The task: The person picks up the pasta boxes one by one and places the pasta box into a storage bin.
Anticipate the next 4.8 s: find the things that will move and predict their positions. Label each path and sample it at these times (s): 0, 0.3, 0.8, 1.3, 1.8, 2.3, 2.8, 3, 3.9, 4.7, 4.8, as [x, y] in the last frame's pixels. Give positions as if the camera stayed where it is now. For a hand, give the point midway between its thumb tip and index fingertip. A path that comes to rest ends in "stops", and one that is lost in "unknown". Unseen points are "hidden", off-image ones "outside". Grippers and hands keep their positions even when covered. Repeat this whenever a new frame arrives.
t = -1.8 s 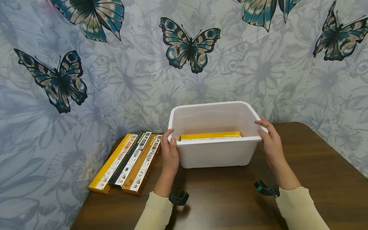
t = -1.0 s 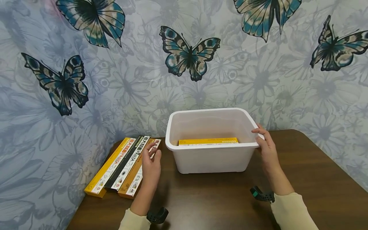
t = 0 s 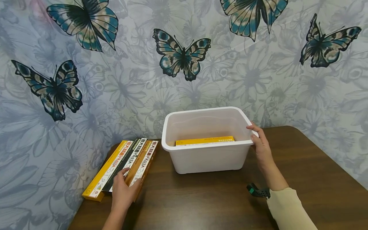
brown pasta box: [139, 168] [138, 169] [138, 170] [140, 170] [146, 168] [147, 168] [147, 167] [146, 167] [141, 166] [137, 162] [135, 159]
left hand: [132, 175] [132, 177] [131, 179] [134, 181] [140, 183] [141, 184] [136, 181] [135, 179] [125, 176] [116, 173] [114, 171]

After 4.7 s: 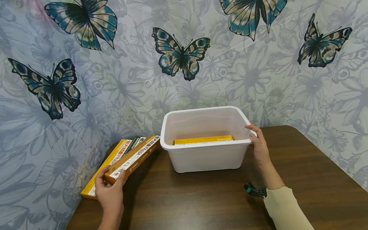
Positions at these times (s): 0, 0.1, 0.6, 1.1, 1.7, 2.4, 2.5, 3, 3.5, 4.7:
brown pasta box: [135, 158] [133, 155] [128, 137] [141, 123] [166, 125] [176, 127] [176, 127] [180, 130] [190, 131] [205, 137]
left hand: [115, 169] [112, 167] [106, 153] [115, 138] [137, 132] [152, 122] [153, 121] [161, 119] [167, 120] [173, 123]

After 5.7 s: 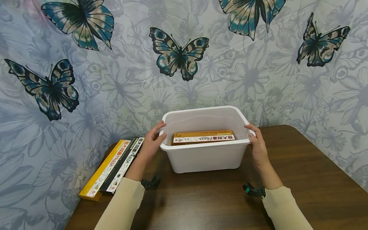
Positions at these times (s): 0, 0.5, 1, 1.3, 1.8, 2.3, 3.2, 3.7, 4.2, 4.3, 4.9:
left hand: [165, 129] [161, 136] [157, 146] [150, 152] [131, 160] [112, 168] [112, 174] [115, 178] [116, 182] [115, 182] [115, 178]

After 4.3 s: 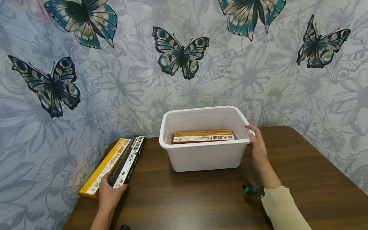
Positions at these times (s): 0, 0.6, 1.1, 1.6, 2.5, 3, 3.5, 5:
black pasta box: [128, 162] [127, 161] [124, 160] [126, 159] [125, 148] [131, 133] [144, 128] [180, 134]
left hand: [115, 180] [115, 176] [108, 173] [110, 171] [106, 162] [111, 150] [121, 145] [147, 126]

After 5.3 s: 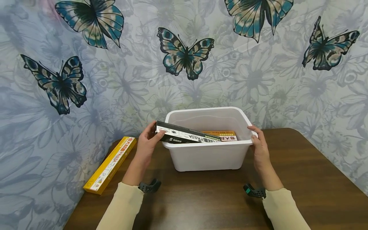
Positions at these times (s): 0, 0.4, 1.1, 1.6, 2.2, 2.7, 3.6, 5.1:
black pasta box: [188, 135] [196, 137] [208, 140] stops
left hand: [158, 126] [167, 128] [177, 134] [172, 133] [166, 140] [150, 147] [116, 157] [100, 177]

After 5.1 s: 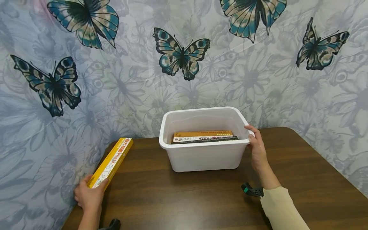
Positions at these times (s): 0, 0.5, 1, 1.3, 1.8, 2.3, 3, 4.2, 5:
yellow pasta box: [110, 164] [112, 163] [112, 163] [110, 161] [109, 162] [112, 161] [115, 145] [148, 127] [168, 127]
left hand: [96, 179] [97, 181] [97, 178] [95, 175] [89, 175] [93, 173] [95, 161] [121, 141] [140, 131]

